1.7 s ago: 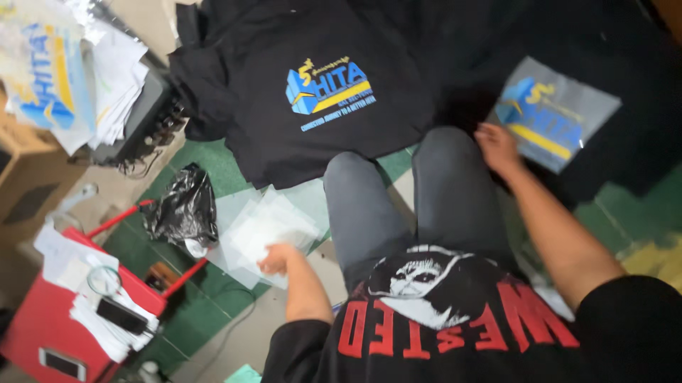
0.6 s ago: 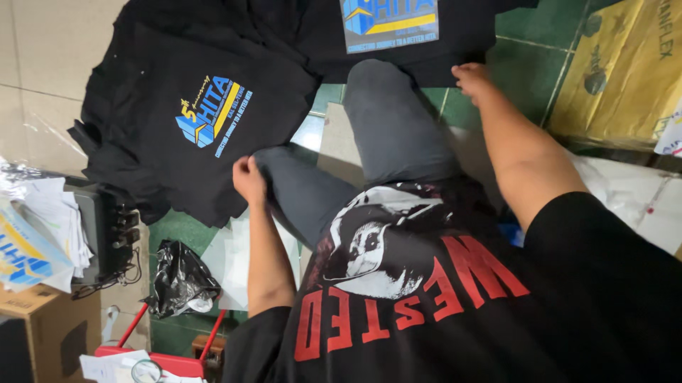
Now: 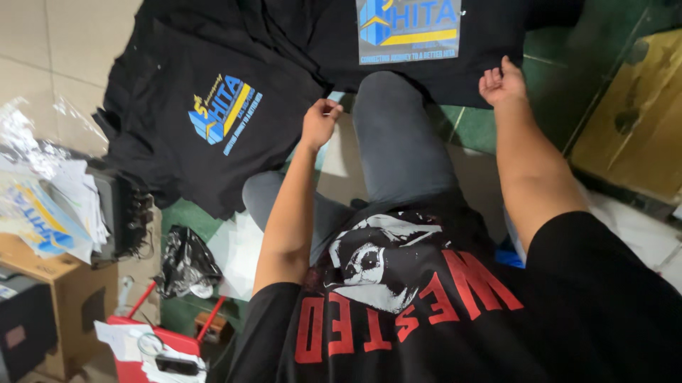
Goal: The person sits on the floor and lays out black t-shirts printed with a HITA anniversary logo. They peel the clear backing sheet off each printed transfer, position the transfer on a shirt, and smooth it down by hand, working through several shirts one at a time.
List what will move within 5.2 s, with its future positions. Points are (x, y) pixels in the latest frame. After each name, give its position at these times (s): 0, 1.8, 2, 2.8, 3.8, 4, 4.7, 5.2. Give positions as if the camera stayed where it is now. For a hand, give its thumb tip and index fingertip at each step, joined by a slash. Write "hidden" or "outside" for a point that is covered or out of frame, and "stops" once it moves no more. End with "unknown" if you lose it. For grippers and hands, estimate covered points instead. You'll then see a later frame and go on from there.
black HITA t-shirt: (416, 32) hidden (126, 124) (200, 122) (206, 114) stops
clear transfer backing sheet: (409, 23) hidden (134, 116) (232, 125) (238, 126) (236, 128) (223, 154) (254, 261)

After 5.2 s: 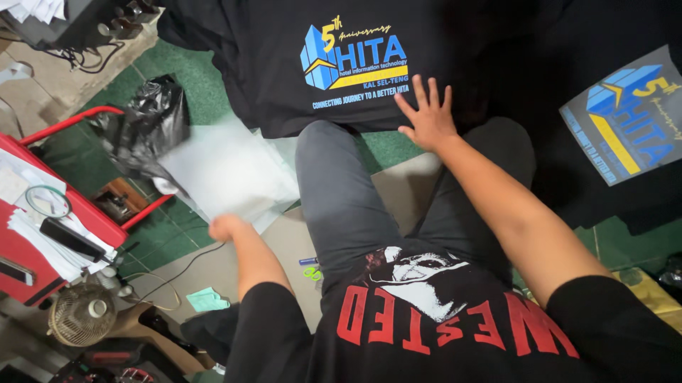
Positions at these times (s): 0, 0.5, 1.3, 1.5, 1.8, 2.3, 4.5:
black HITA t-shirt: (623, 106) (623, 106) (623, 106) (597, 169) (591, 164) (598, 158) (403, 14)
clear transfer backing sheet: (226, 170) (248, 178) hidden hidden hidden hidden hidden
left hand: (209, 218)/(210, 213) (233, 231)/(234, 236) (310, 113)/(304, 107) (420, 132)/(415, 126) (429, 186)/(427, 180) (426, 180)/(425, 176) unknown
right hand: (401, 128)/(401, 91) (412, 120)/(417, 79) (567, 188)/(570, 191) (564, 214)/(572, 217) (599, 216)/(589, 213) (625, 216)/(606, 218) outside

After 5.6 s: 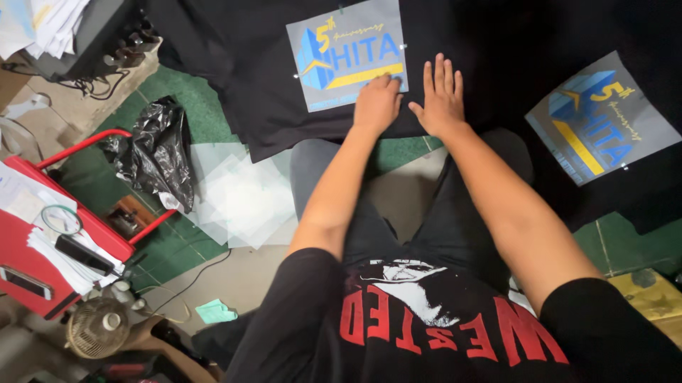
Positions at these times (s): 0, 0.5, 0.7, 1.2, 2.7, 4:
black HITA t-shirt: (607, 106) (607, 106) (607, 106) (607, 106) (607, 106) (541, 139)
clear transfer backing sheet: (347, 55) (346, 56) (346, 55) (335, 54) (247, 191) hidden
left hand: (400, 94)/(398, 79) (411, 90)/(408, 79) (406, 84)/(404, 82) (344, 64)/(343, 64) (240, 239)/(239, 242) (431, 191)/(437, 180)
right hand: (406, 102)/(427, 54) (405, 105)/(425, 62) (405, 101)/(424, 61) (405, 98)/(424, 60) (477, 109)/(485, 89) (570, 207)/(552, 208)

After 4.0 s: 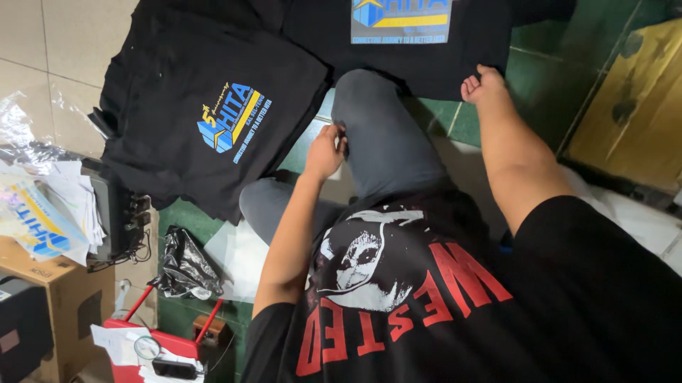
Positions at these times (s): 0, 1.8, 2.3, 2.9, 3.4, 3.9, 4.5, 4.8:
black HITA t-shirt: (410, 32) (294, 215) (230, 151) (198, 119) (221, 109) (215, 103) stops
clear transfer backing sheet: (401, 18) hidden hidden (194, 109) (233, 106) stops
left hand: (345, 138)/(343, 127) (253, 213)/(243, 217) unknown

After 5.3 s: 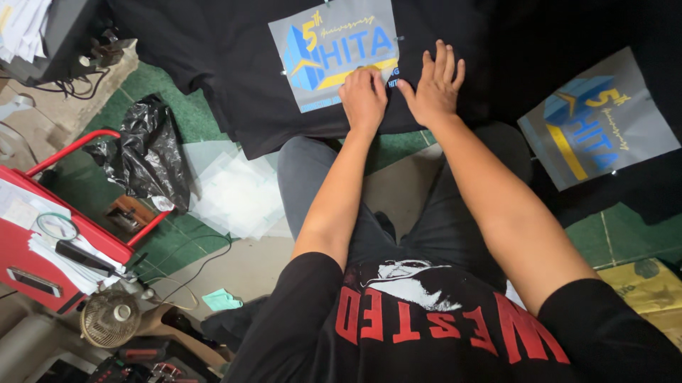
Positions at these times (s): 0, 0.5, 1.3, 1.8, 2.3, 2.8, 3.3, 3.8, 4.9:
black HITA t-shirt: (602, 106) (602, 106) (602, 106) (602, 106) (602, 106) (602, 106) (602, 106) (570, 137) (581, 145)
clear transfer backing sheet: (334, 53) (327, 50) (303, 51) (270, 56) (227, 98) (244, 187) hidden hidden hidden
clear transfer backing sheet: (598, 118) (598, 118) (598, 118) (598, 118) (598, 118) (598, 118) (598, 118) (598, 118) (591, 135)
left hand: (378, 72)/(376, 69) (346, 60)/(344, 61) (273, 87)/(272, 86) (233, 93)/(234, 93) (206, 158)/(205, 153) (241, 233)/(243, 236) (258, 123)/(242, 112) (463, 175)/(461, 152) (473, 192)/(480, 181)
right hand: (396, 86)/(431, 48) (398, 82)/(428, 45) (400, 81)/(429, 46) (399, 80)/(429, 44) (401, 81)/(433, 41) (449, 107)/(458, 77) (534, 171)/(536, 173) (540, 225)/(545, 223) (638, 241)/(674, 238)

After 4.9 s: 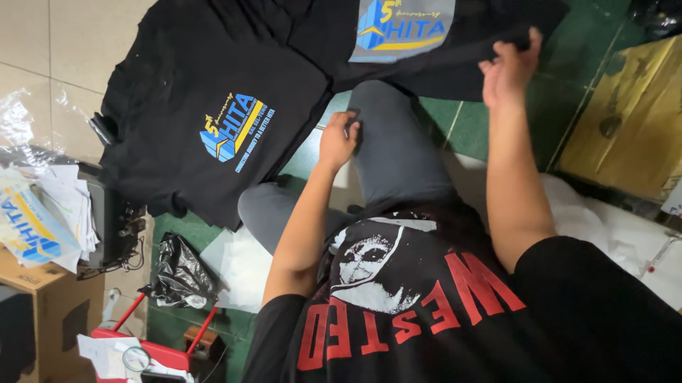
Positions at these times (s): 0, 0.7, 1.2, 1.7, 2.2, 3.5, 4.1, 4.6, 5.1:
black HITA t-shirt: (416, 37) (427, 2) (391, 74) (258, 103) (171, 121) (246, 115) (228, 110) stops
clear transfer backing sheet: (403, 26) outside hidden hidden hidden (244, 110) (234, 108) (233, 110) (231, 113)
left hand: (358, 122)/(356, 112) (378, 79)/(349, 49) (184, 164)/(157, 154) unknown
right hand: (499, 40)/(534, 13) outside outside unknown

